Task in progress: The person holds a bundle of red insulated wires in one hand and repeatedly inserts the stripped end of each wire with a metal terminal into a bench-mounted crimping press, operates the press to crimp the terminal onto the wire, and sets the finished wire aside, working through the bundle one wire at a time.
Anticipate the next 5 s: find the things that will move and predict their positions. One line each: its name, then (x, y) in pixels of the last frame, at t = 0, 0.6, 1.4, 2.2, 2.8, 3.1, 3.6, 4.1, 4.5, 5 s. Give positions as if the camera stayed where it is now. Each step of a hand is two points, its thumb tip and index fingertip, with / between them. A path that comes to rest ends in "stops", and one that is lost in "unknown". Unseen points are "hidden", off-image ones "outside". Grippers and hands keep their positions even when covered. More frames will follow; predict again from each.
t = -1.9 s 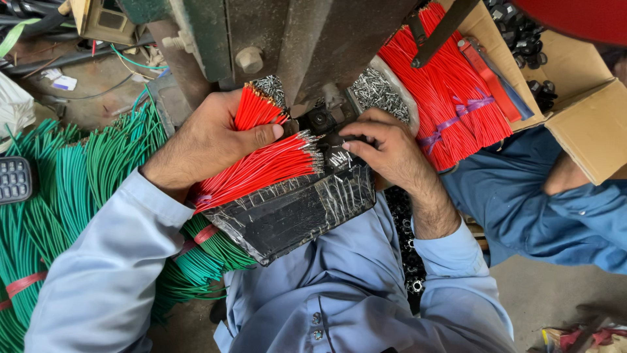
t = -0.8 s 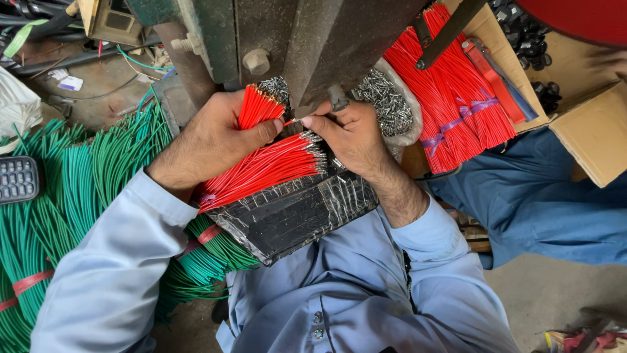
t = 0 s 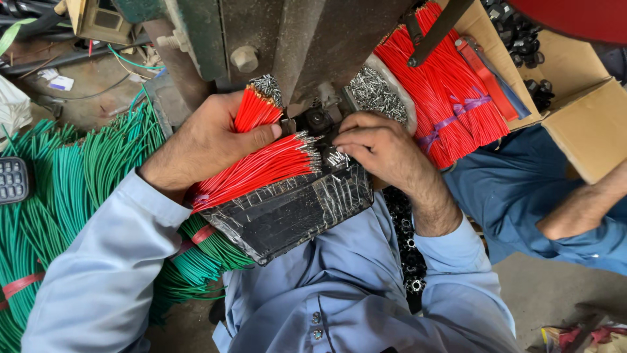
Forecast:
left hand: (277, 132)/(276, 128) (276, 128)/(277, 126) (274, 125)/(273, 123) (278, 130)/(274, 124) (275, 128)/(276, 125) (274, 125)/(274, 124) (274, 125)/(274, 121) (278, 135)/(274, 128) (275, 129)/(275, 121) (280, 128)/(277, 115)
right hand: (342, 146)/(337, 139) (329, 119)/(326, 115) (305, 118)/(304, 118) (335, 153)/(339, 143) (335, 115)/(328, 109) (312, 117)/(310, 116) (304, 119)/(308, 122) (324, 135)/(318, 128) (339, 147)/(343, 142) (312, 121)/(308, 114)

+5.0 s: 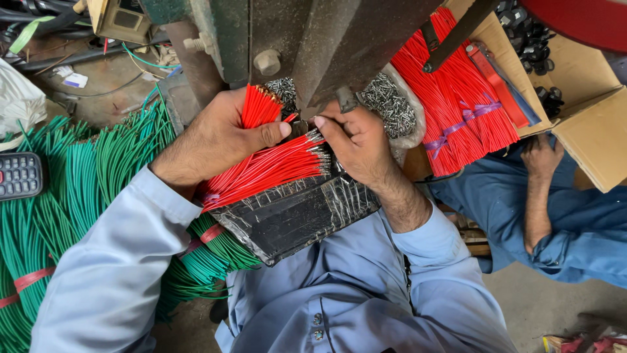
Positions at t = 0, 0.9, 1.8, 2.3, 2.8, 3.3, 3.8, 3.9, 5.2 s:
bundle of red wires: (261, 157) (260, 160) (261, 164) (252, 209) (257, 177) (255, 171) stops
left hand: (289, 129)/(287, 117) (280, 130)/(281, 124) (287, 140)/(283, 134) (301, 196)/(299, 171) (293, 147)/(297, 142) (285, 129)/(286, 128) (285, 130)/(284, 128) (285, 129)/(285, 126) (286, 130)/(278, 124)
right hand: (321, 123)/(317, 116) (314, 122)/(310, 118) (340, 155)/(339, 149) (341, 151)/(342, 146) (349, 130)/(340, 127) (319, 120)/(316, 118) (312, 121)/(314, 122) (315, 121)/(313, 119) (341, 140)/(346, 131)

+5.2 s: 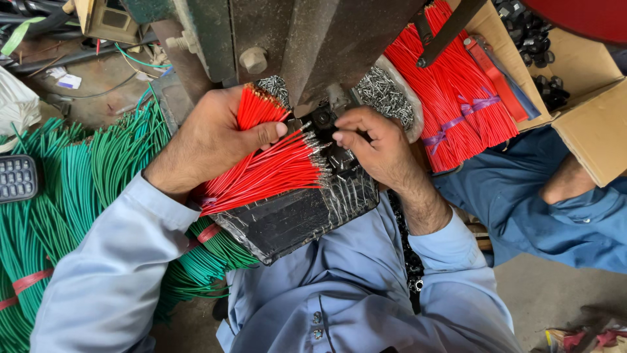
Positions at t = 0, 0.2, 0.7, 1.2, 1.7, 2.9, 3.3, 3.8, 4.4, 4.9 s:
small metal terminal: hidden (326, 115) (298, 118) (298, 117) hidden hidden hidden hidden hidden hidden
right hand: (339, 137)/(343, 128) (332, 117)/(331, 113) (309, 118)/(313, 121) (309, 123)/(306, 120) (343, 168)/(348, 159) (310, 118)/(311, 121) (312, 129)/(307, 120) (357, 158)/(353, 141) (350, 148)/(352, 137) (348, 147)/(350, 136)

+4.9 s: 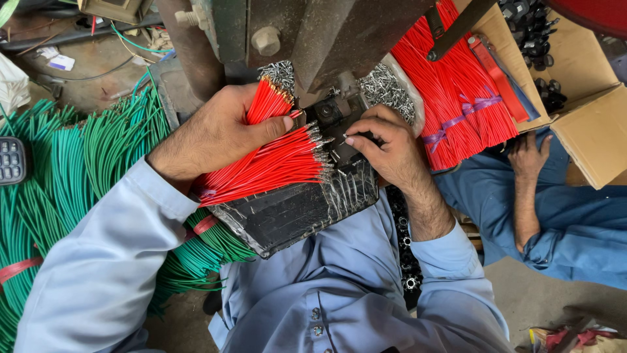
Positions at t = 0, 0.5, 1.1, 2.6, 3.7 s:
small metal terminal: (345, 135) (345, 135) (347, 134) (301, 109) hidden
right hand: (348, 143)/(350, 132) (350, 142)/(351, 130) (351, 141)/(353, 131) (314, 110)/(312, 105) (355, 135)/(351, 120)

